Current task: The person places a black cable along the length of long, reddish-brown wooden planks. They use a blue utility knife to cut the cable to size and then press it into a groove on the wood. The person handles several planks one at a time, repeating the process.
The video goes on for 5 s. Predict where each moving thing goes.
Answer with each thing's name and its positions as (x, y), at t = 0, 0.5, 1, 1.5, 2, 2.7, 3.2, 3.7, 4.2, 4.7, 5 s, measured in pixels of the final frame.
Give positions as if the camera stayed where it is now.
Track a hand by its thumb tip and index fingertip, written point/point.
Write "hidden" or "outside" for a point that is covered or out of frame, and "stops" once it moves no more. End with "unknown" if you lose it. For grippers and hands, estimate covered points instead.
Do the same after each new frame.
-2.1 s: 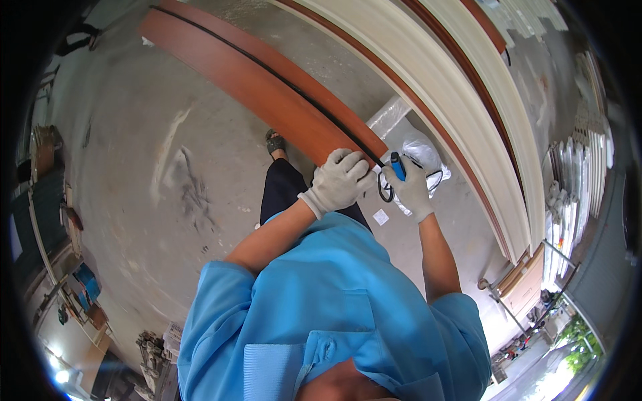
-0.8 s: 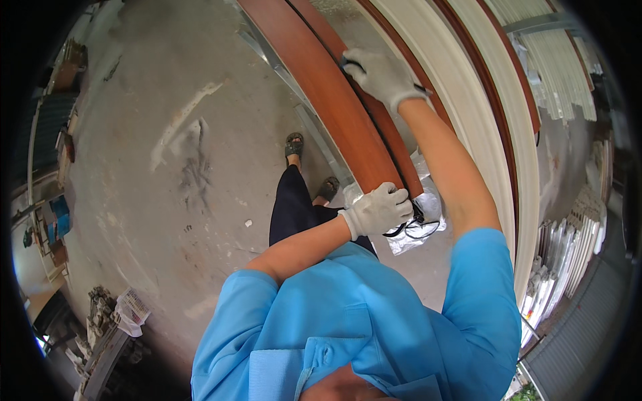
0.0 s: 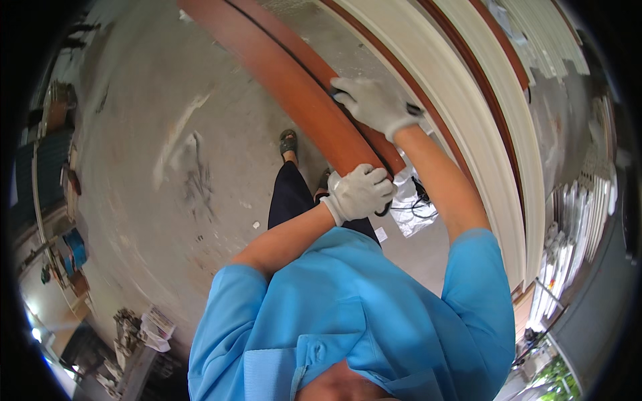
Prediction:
blue utility knife: (338, 93) (370, 146) (394, 193) (404, 190) (396, 194) (425, 178) (379, 144) (308, 53) outside outside (324, 67)
short black cable: (309, 72) (312, 82) (309, 80) (309, 83) (309, 80) (311, 80) (301, 69) (298, 55) (291, 40) (308, 50) (309, 64)
left hand: (382, 197)/(394, 191) (374, 194)/(391, 191) (350, 203)/(388, 166) (341, 189)/(381, 163) (352, 192)/(388, 175) (263, 54)/(241, 44) (317, 106)/(294, 104) (275, 52)/(258, 55) (245, 22)/(219, 38) (245, 20)/(216, 32) (246, 24)/(226, 36)
right hand: (344, 102)/(341, 88) (397, 187)/(400, 169) (383, 192)/(389, 186) (390, 195)/(387, 191) (380, 194)/(379, 196) (417, 178)/(424, 169) (376, 149)/(380, 135) (305, 55)/(307, 44) outside outside (319, 71)/(322, 59)

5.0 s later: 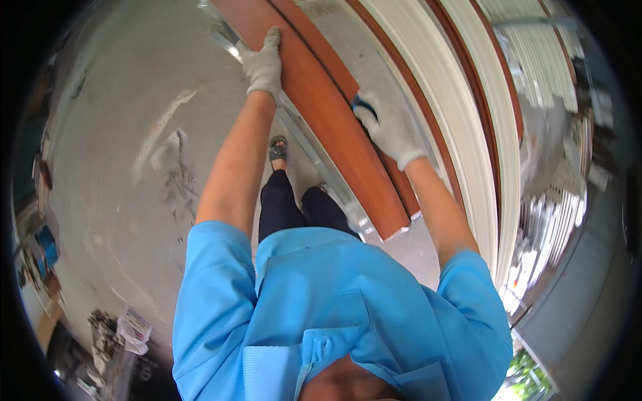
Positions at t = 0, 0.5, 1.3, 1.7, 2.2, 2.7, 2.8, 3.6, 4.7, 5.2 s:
blue utility knife: (362, 106) (432, 254) (421, 264) (407, 266) (420, 260) (407, 255) (405, 250) (412, 230) (416, 254) (395, 276)
short black cable: (339, 92) (338, 114) (338, 114) (338, 114) (333, 100) (346, 111) (345, 110) (340, 99) (331, 88) (331, 88)
long black cable: (442, 244) (442, 244) (442, 244) (442, 244) (421, 235) (421, 242) (423, 240) (404, 247) (429, 258) (476, 332)
left hand: (281, 34)/(248, 38) (336, 137)/(319, 128) (388, 297)/(394, 281) (420, 260)/(414, 259) (386, 220)/(378, 201) (379, 243)/(368, 253) (380, 244)/(367, 253) (386, 245)/(381, 242) (395, 271)/(384, 277) (457, 327)/(446, 319)
right hand: (358, 110)/(360, 95) (432, 246)/(433, 239) (444, 264)/(444, 254) (403, 283)/(398, 269) (416, 276)/(407, 272) (408, 266)/(414, 256) (407, 261)/(414, 252) (418, 242)/(423, 236) (414, 263)/(409, 272) (382, 276)/(386, 264)

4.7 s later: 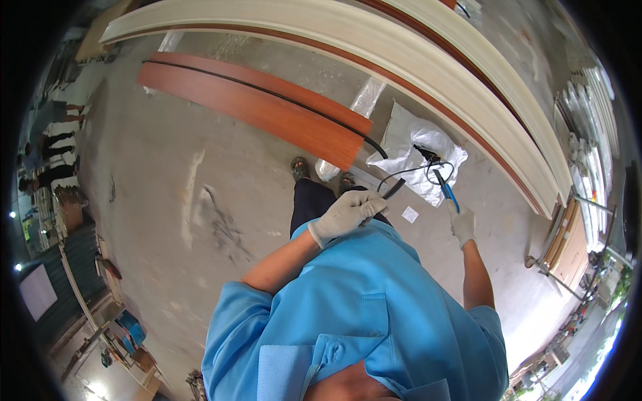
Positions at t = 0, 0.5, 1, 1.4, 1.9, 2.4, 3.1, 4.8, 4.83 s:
blue utility knife: (447, 191) (404, 214) (501, 137) (394, 79) (414, 171) (421, 165) (454, 99) (341, 105) (337, 109)
short reddish-brown plank: (261, 100) (261, 100) (261, 100) (261, 100) (247, 99) (225, 87) (150, 63) stops
long reddish-brown plank with cream back: (381, 40) (381, 40) (381, 40) (381, 40) (381, 40) (381, 40) (381, 40) (205, 56) (203, 59)
long black cable: (416, 168) (415, 185) (272, 59) (230, 31) stops
left hand: (386, 203)/(383, 217) (415, 207)/(414, 211) (170, 19)/(180, 24) (185, 58)/(190, 62) (173, 81)/(190, 77) (175, 81)/(188, 77) (180, 71)/(191, 76) (177, 55)/(181, 45) (176, 57)/(178, 48)
right hand: (449, 202)/(451, 216) (386, 219)/(390, 206) (467, 140)/(478, 140) (391, 93)/(403, 85) (399, 165)/(399, 171) (402, 155)/(404, 161) (431, 94)/(437, 102) (349, 109)/(346, 80) (346, 115)/(343, 86)

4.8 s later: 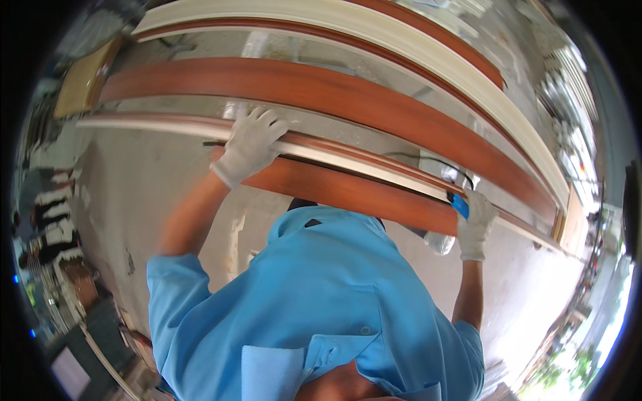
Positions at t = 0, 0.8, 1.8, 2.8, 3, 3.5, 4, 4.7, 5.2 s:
blue utility knife: (459, 206) (475, 247) (448, 154) (516, 243) (519, 239) (447, 185) (306, 149) (105, 173) (118, 157)
long reddish-brown plank with cream back: (341, 157) (361, 187) (362, 197) (241, 117) stops
long black cable: (436, 160) (436, 160) hidden (495, 190) (504, 194) (418, 209) (148, 226) (66, 185) (76, 170)
left hand: (275, 141)/(283, 130) (280, 181)/(292, 160) (383, 176)/(382, 155) (456, 177)/(459, 171) (473, 176)/(475, 169) (405, 201)/(397, 192) (137, 241)/(140, 238) (96, 176)/(97, 172) (94, 158)/(93, 154)
right hand: (463, 208)/(466, 190) (476, 235)/(471, 234) (455, 160)/(451, 153) (513, 244)/(517, 235) (526, 238)/(528, 234) (426, 196)/(432, 180) (297, 159)/(298, 147) (105, 179)/(102, 163) (117, 162)/(119, 152)

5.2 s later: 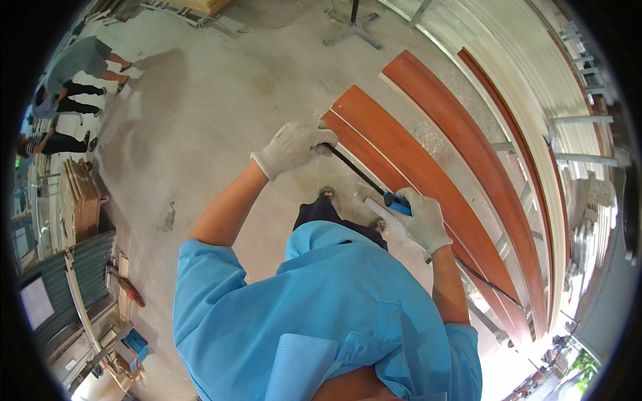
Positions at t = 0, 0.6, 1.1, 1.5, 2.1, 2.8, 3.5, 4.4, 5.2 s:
blue utility knife: (398, 205) (397, 185) (387, 178) (375, 161) (372, 161) (375, 163) (351, 121) (343, 120) (437, 184)
long black cable: (446, 253) (446, 233) (438, 220) (433, 211) (431, 208) (431, 207) (403, 181) (472, 248) (415, 190)
left hand: (327, 152)/(330, 143) (326, 118)/(326, 115) (331, 116)/(334, 111) (345, 117)/(342, 114) (344, 125)/(343, 116) (331, 119)/(331, 113) (332, 117)/(335, 113) (332, 110)/(336, 110) (324, 98)/(328, 100)
right hand: (393, 210)/(400, 197) (392, 189)/(398, 176) (388, 182)/(392, 168) (375, 164)/(379, 151) (373, 162)/(378, 153) (377, 167)/(380, 154) (350, 128)/(344, 97) (346, 126)/(347, 98) (425, 190)/(440, 169)

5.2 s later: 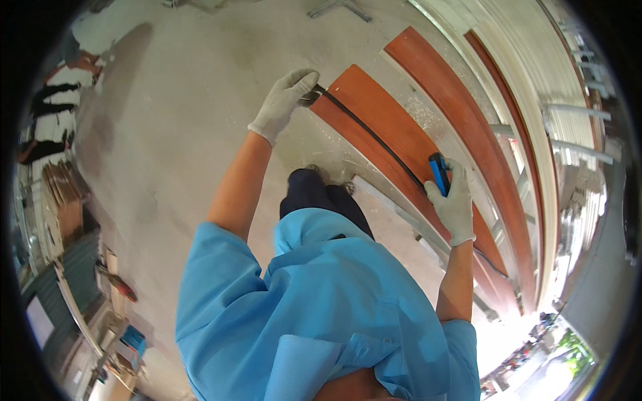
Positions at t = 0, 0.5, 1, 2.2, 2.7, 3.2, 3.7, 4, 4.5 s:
blue utility knife: (439, 174) (363, 148) (356, 153) (313, 106) (350, 135) (325, 113) (446, 234) (334, 135) (369, 153)
long black cable: (416, 180) (433, 198) (439, 198) (431, 196) (428, 192) (441, 207) (435, 205) (433, 203) (447, 220)
left hand: (314, 76)/(318, 77) (398, 57)/(383, 38) (402, 39)/(398, 48) (363, 88)/(366, 88) (361, 90)/(361, 91) (358, 85)/(361, 86) (353, 77)/(354, 79) (357, 80)/(357, 82) (346, 76)/(349, 76)
right hand: (426, 180)/(442, 157) (357, 158)/(373, 146) (349, 160)/(368, 150) (315, 126)/(326, 113) (339, 143)/(355, 131) (320, 134)/(328, 121) (440, 236)/(448, 225) (338, 151)/(346, 142) (372, 172)/(379, 160)

